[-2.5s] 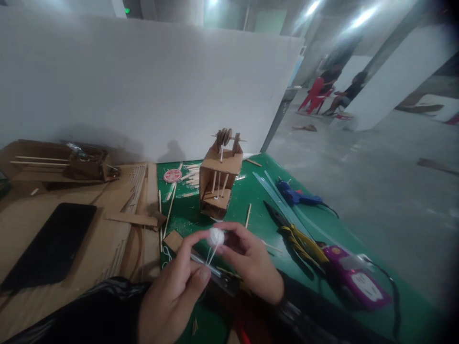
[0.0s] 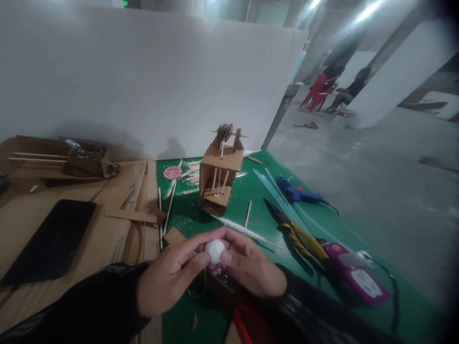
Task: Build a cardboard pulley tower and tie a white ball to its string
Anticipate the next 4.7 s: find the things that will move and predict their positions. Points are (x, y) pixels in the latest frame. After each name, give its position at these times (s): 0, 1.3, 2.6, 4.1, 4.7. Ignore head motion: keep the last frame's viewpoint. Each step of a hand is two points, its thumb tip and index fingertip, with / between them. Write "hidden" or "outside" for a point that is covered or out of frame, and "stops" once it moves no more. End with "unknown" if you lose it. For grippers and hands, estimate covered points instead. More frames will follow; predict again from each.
white ball of string: (215, 251) (212, 254) (212, 253) (222, 231) (219, 232)
left hand: (210, 256)/(221, 233) (210, 261)/(216, 237) (196, 239)/(196, 246) (203, 268)/(200, 265) (197, 244)/(194, 259)
right hand: (224, 255)/(212, 240) (220, 260)/(205, 242) (215, 265)/(208, 239) (229, 234)/(222, 222) (220, 239)/(215, 222)

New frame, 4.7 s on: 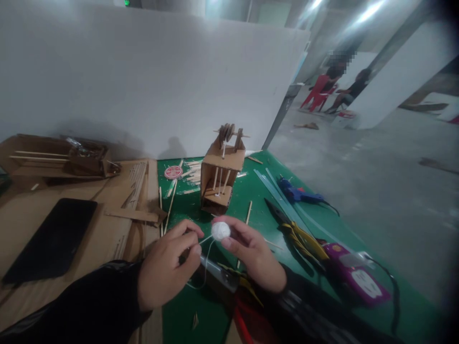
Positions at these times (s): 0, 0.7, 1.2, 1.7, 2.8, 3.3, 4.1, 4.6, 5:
white ball of string: (220, 231) (207, 264) (210, 255) (211, 259) (210, 245) (207, 243) (201, 234) (210, 254) (209, 254)
left hand: (198, 243)/(196, 258) (193, 227)/(195, 247) (191, 232)/(183, 252) (199, 253)/(199, 253) (207, 247)/(212, 221) (202, 245)/(211, 234) (196, 239)/(207, 225) (206, 254)/(216, 242) (213, 253)/(213, 243)
right hand: (221, 239)/(216, 222) (211, 278)/(204, 254) (211, 266)/(212, 247) (213, 270)/(208, 248) (209, 265)/(210, 225) (203, 275)/(204, 279) (215, 255)/(215, 258) (222, 236)/(227, 241) (221, 231)/(226, 239)

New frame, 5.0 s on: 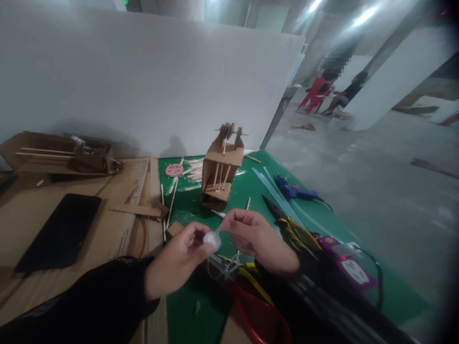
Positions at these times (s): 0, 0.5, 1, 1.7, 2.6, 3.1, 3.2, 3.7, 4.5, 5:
white ball of string: (212, 242) (207, 234) (213, 246) (209, 237) (210, 234) (217, 250) (220, 254) (212, 244) (220, 261) (210, 244)
left hand: (215, 241)/(214, 233) (203, 231)/(212, 218) (212, 241)/(221, 235) (205, 231)/(209, 229) (210, 236)/(209, 223) (218, 254)/(223, 241) (219, 255)/(223, 243) (216, 242)/(214, 236) (223, 258)/(223, 249) (215, 239)/(214, 237)
right hand: (223, 220)/(227, 228) (205, 251)/(208, 262) (219, 224)/(225, 232) (210, 248)/(210, 261) (209, 254)/(206, 268) (225, 225)/(226, 235) (226, 224)/(227, 233) (220, 253)/(218, 267) (226, 232)/(227, 240) (216, 252)/(218, 270)

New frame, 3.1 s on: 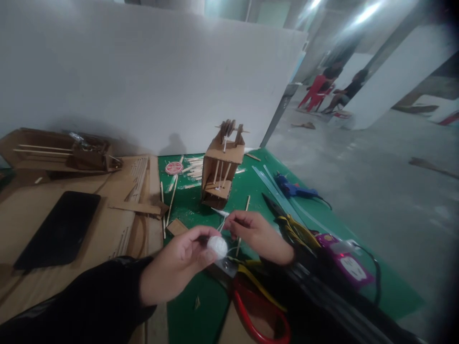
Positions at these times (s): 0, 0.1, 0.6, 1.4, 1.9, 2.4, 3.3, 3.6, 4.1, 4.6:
white ball of string: (217, 247) (220, 251) (213, 241) (220, 258) (211, 241) (216, 248) (216, 255) (211, 238) (220, 255) (216, 259)
left hand: (219, 251)/(223, 238) (219, 252)/(223, 240) (216, 239)/(214, 233) (223, 255)/(223, 246) (215, 237)/(214, 234) (217, 245)/(221, 235) (221, 252)/(220, 242) (212, 234)/(216, 229) (220, 249)/(221, 242) (224, 257)/(217, 250)
right hand: (225, 222)/(226, 233) (226, 221)/(227, 231) (220, 250)/(218, 264) (226, 229)/(227, 238) (217, 249)/(219, 267) (215, 252)/(220, 265) (218, 234)/(225, 247) (213, 257)/(217, 272) (221, 247)/(223, 256) (220, 237)/(225, 248)

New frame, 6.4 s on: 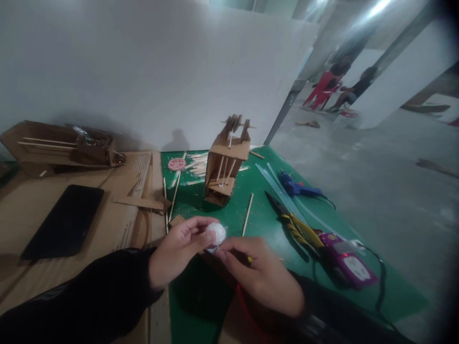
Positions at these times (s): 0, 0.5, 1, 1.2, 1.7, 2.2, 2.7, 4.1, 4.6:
white ball of string: (216, 234) (222, 249) (219, 249) (215, 237) (219, 237) (224, 258) (217, 240) (216, 242) (220, 237)
left hand: (217, 232)/(219, 223) (225, 246)/(229, 238) (225, 248)/(221, 239) (219, 234)/(220, 228) (219, 237)/(221, 227) (229, 257)/(229, 247) (220, 236)/(219, 229) (221, 236)/(214, 236) (218, 238)/(219, 226)
right hand: (220, 253)/(216, 264) (227, 233)/(228, 241) (223, 229)/(225, 237) (223, 238)/(224, 249) (215, 254)/(220, 266) (229, 229)/(231, 237) (226, 249)/(225, 264) (226, 244)/(225, 258) (225, 255)/(223, 267)

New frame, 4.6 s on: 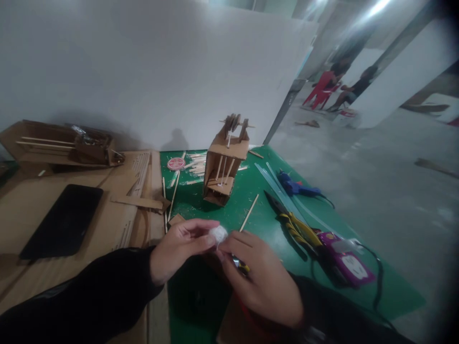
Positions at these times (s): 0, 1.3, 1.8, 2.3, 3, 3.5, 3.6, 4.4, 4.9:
white ball of string: (218, 236) (223, 259) (216, 238) (226, 263) (214, 234) (219, 250) (219, 254) (215, 242) (218, 235)
left hand: (216, 237)/(217, 225) (227, 253)/(225, 245) (214, 232)/(218, 226) (229, 259)/(226, 252) (213, 230)/(206, 229) (224, 247)/(222, 240) (226, 255)/(221, 244) (219, 234)/(210, 235) (218, 242)/(217, 225)
right hand: (223, 254)/(221, 265) (234, 231)/(235, 244) (219, 258)/(227, 276) (227, 233)/(231, 245) (219, 262)/(222, 280) (227, 240)/(230, 249) (225, 238)/(228, 248) (224, 259)/(220, 268) (224, 258)/(225, 267)

